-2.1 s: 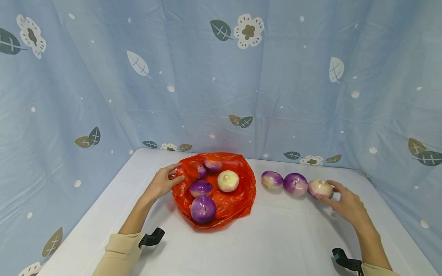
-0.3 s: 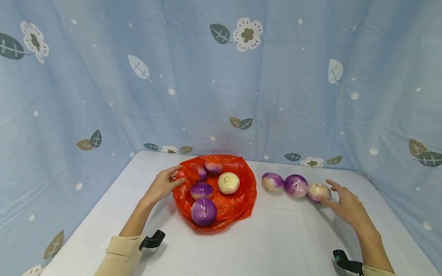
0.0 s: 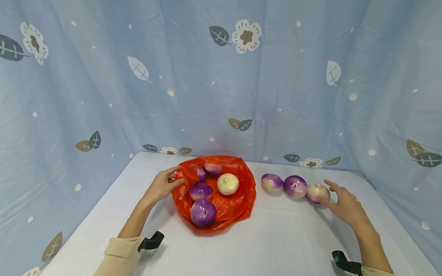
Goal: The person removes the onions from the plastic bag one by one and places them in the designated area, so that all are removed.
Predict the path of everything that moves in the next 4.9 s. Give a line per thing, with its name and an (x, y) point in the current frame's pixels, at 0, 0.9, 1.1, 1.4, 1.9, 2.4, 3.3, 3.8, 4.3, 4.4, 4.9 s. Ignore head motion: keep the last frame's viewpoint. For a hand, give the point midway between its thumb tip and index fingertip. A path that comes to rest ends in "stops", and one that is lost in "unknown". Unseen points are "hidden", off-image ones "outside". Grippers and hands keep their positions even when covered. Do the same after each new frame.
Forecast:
right hand: (322, 191) (323, 191) (321, 191) (317, 191) (311, 189) (296, 193) (282, 198) (271, 204) (264, 210) (263, 211) (249, 202)

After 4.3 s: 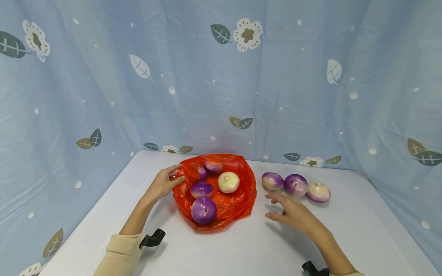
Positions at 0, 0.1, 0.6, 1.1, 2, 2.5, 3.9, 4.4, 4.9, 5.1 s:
cream onion with purple underside: (229, 182) (229, 182) (229, 182) (229, 182) (227, 183) (227, 185) (251, 189) (276, 192) (292, 184) (299, 183)
right hand: (264, 208) (264, 209) (250, 200) (238, 193) (223, 183) (221, 186) (247, 190) (273, 193) (290, 186) (299, 183)

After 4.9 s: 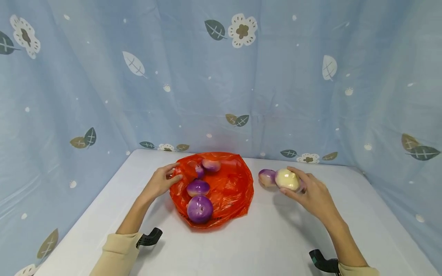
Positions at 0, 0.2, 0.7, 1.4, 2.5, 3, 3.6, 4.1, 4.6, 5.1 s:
cream onion with purple underside: (288, 180) (295, 179) (326, 175) (342, 189) (339, 193) stops
right hand: (286, 182) (295, 179) (327, 175) (345, 187) (344, 186) (335, 180) (321, 180) (307, 183) (294, 188) (283, 193)

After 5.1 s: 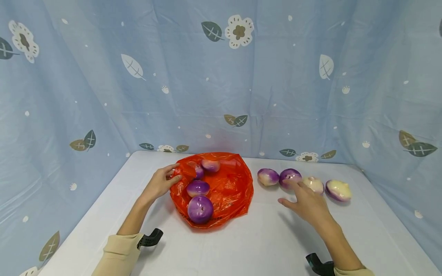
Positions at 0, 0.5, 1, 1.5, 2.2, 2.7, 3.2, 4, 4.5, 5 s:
right hand: (283, 192) (267, 200) (254, 206) (235, 201) (212, 203) (213, 202) (206, 205) (195, 211) (198, 211) (200, 211)

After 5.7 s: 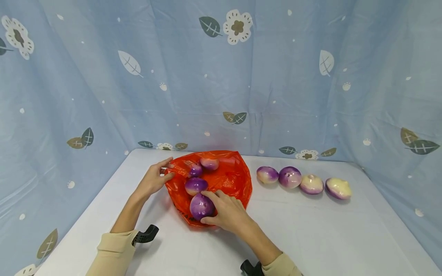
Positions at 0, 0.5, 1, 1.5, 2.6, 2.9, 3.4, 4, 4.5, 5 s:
large purple onion: (202, 207) (205, 205) (211, 201) (222, 192) (250, 189) (257, 191) (264, 192) (264, 194) (266, 195) (268, 193)
right hand: (199, 209) (202, 207) (207, 202) (220, 194) (249, 190) (256, 191) (260, 192) (262, 195) (266, 196) (268, 194)

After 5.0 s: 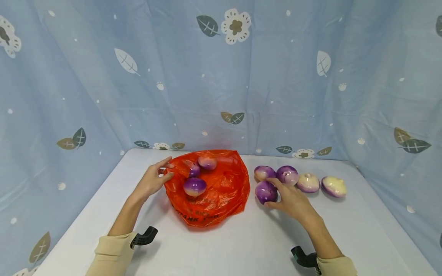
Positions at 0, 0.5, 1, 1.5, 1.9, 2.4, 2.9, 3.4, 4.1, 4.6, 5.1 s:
right hand: (267, 193) (271, 190) (275, 190) (276, 190) (279, 188) (276, 186) (269, 187) (262, 188) (250, 186) (240, 188) (228, 192)

